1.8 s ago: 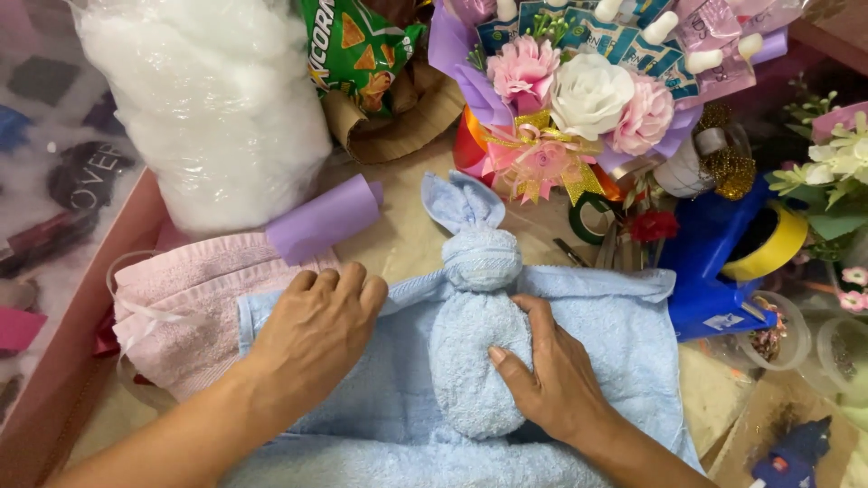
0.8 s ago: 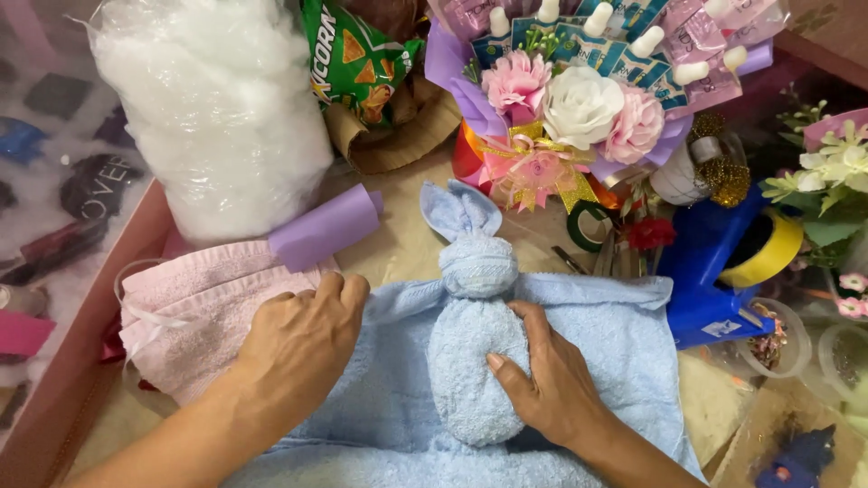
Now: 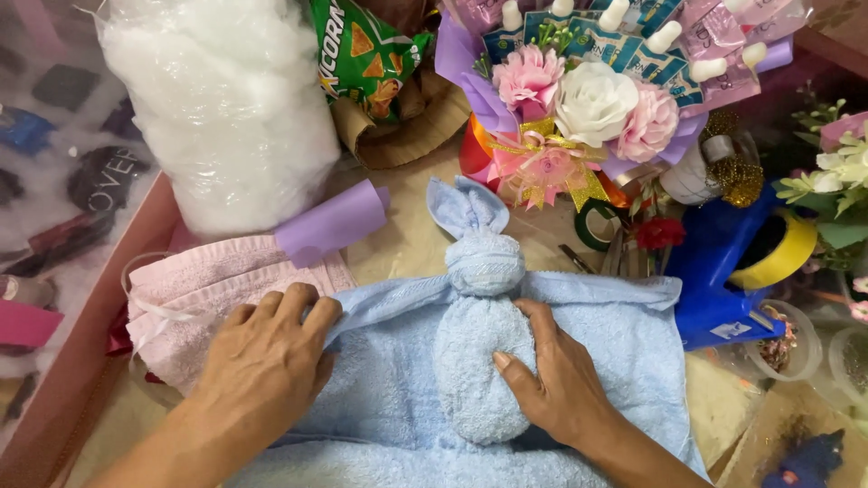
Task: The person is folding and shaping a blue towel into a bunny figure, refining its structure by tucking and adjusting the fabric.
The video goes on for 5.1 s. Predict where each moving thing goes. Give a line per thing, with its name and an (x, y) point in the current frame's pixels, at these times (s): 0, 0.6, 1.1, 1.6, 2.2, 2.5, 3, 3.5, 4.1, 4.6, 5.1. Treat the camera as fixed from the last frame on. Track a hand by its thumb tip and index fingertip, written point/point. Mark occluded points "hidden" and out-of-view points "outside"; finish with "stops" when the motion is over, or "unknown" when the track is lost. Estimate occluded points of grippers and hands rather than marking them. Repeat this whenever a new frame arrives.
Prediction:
light blue towel bunny: (484, 335) (472, 341) (471, 391) stops
light blue flat towel: (415, 380) (412, 385) (403, 405) (412, 401) (403, 411) (415, 399) (446, 380) (415, 401) (408, 397) (409, 391) (407, 386)
left hand: (322, 349)/(326, 319) (316, 327)/(303, 295) (311, 390)/(282, 324) outside/(270, 420) outside (343, 485)/(357, 481) (419, 436)/(408, 428) (367, 466)/(375, 387) (428, 307)/(393, 302) (427, 319)/(434, 276) (433, 286)/(401, 315)
right hand: (499, 355)/(512, 312) (478, 351)/(493, 279) (335, 322)/(328, 311) (349, 311)/(347, 304) (383, 289)/(387, 286) (432, 274)/(423, 273) (462, 272)/(453, 272) (427, 290)/(422, 289) (436, 331)/(442, 282) (478, 301)/(467, 293) (499, 309)/(489, 293)

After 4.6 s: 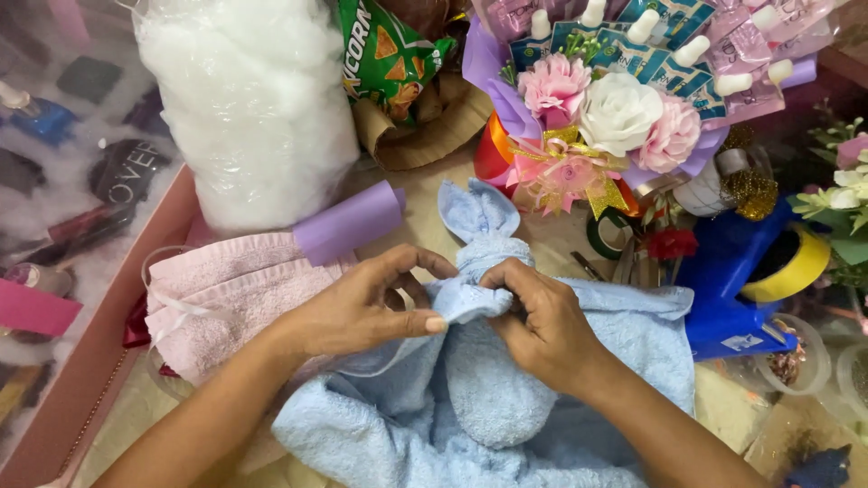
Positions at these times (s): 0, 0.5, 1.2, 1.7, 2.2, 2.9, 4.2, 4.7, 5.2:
light blue flat towel: (423, 393) (421, 388) (421, 382) (421, 383) (421, 384) (419, 381) (423, 375) stops
left hand: (444, 321)/(450, 279) (450, 289)/(417, 316) (448, 288)/(414, 316) (460, 295)/(434, 320) (453, 289)/(455, 309) (424, 308)/(429, 279) (374, 272)/(377, 265) (388, 289)/(386, 277) (413, 279)/(417, 276)
right hand: (493, 306)/(482, 297) (519, 314)/(509, 298) (491, 321)/(503, 307) (510, 304)/(512, 269) (519, 336)/(494, 323) (541, 302)/(514, 245) (579, 303)/(578, 301) (563, 313)/(571, 311) (565, 305)/(565, 301)

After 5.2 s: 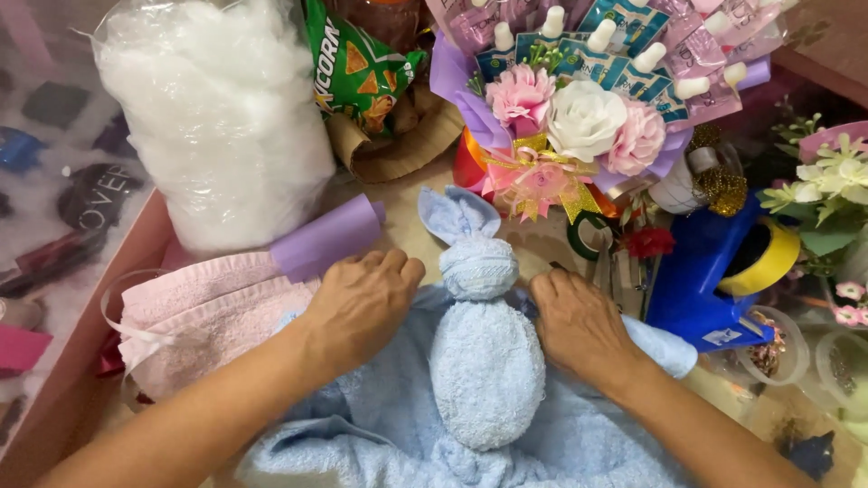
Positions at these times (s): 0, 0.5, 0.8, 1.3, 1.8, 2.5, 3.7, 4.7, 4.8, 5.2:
light blue towel bunny: (486, 339) (486, 339) (486, 339) (486, 339) (486, 339) (486, 324) (480, 455) outside outside (535, 421)
light blue flat towel: (412, 386) (411, 378) (408, 373) (409, 375) (410, 370) (415, 391) (390, 421) (406, 428) (407, 426) (433, 434)
left hand: (395, 292)/(398, 290) (349, 308)/(370, 305) (332, 289)/(344, 281) (275, 305)/(271, 277) (315, 319)/(315, 254) (406, 371)/(417, 335) (418, 334)/(432, 314) (444, 320)/(436, 319) (445, 309)/(437, 310) (442, 387)/(432, 364)
right hand: (548, 311)/(547, 306) (557, 321)/(551, 304) (572, 306)/(567, 301) (594, 322)/(607, 316) (630, 339)/(643, 334) (518, 351)/(520, 297) outside/(522, 377) outside/(520, 428) outside/(521, 429) (570, 467)/(572, 374)

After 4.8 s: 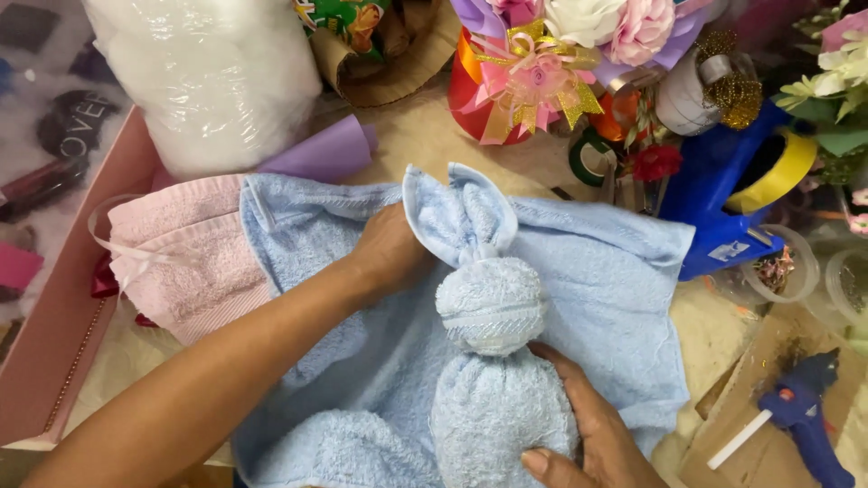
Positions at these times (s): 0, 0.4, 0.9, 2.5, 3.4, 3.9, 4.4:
light blue towel bunny: (499, 386) (535, 319) (543, 274) (481, 301) stops
light blue flat towel: (410, 346) (435, 348) (432, 286) (411, 338) (404, 337) (408, 340) (410, 349)
left hand: (444, 232)/(436, 234) (443, 305)/(432, 281) (446, 354)/(456, 347) (440, 479)/(438, 477) (293, 479)/(282, 479) outside/(279, 486) (370, 290)/(394, 272)
right hand: (526, 443)/(523, 336) (573, 362)/(575, 282) (572, 326)/(600, 235) outside/(567, 470) (588, 463)/(600, 471) (579, 447)/(637, 465) (587, 306)/(562, 279)

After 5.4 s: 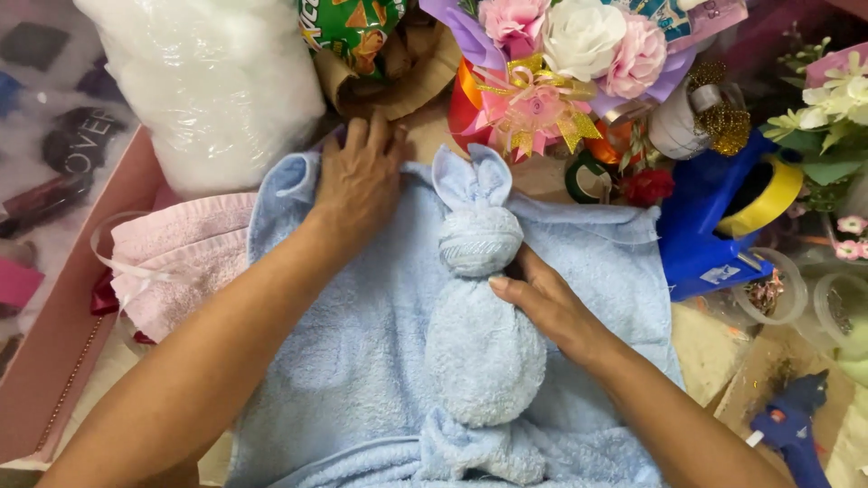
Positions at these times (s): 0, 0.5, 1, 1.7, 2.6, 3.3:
light blue flat towel: (410, 336) (411, 327) (410, 326) (417, 362) (418, 340) (417, 338)
left hand: (390, 168)/(401, 132) (359, 147)/(368, 134) (459, 199)/(409, 205) (493, 266)/(466, 218) outside outside/(306, 459)
right hand: (498, 276)/(490, 228) (586, 226)/(573, 188) (578, 169)/(581, 169) (605, 140)/(632, 156) (620, 484)/(627, 482) (624, 456)/(624, 455)

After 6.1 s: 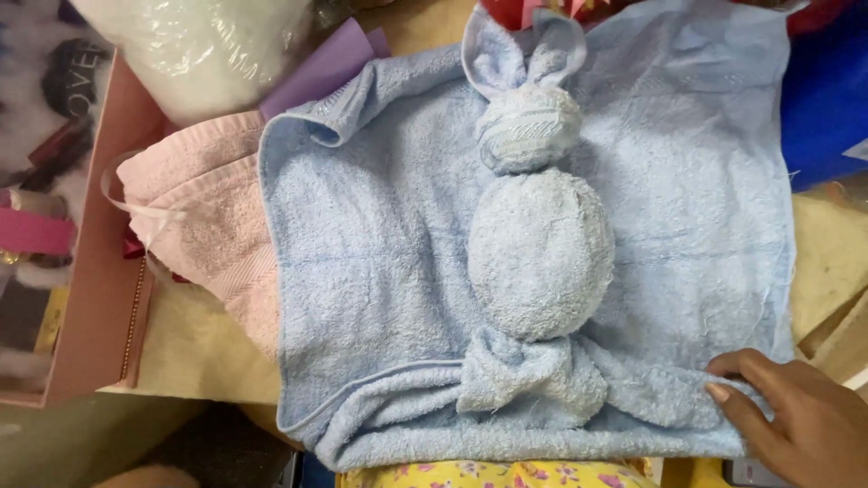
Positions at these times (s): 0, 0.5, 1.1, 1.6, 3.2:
light blue flat towel: (454, 255) (449, 255) (448, 255) (451, 253) (423, 235)
right hand: (710, 386)/(707, 378) (717, 398)/(710, 366) (744, 395)/(751, 362) (667, 403)/(661, 357) unknown

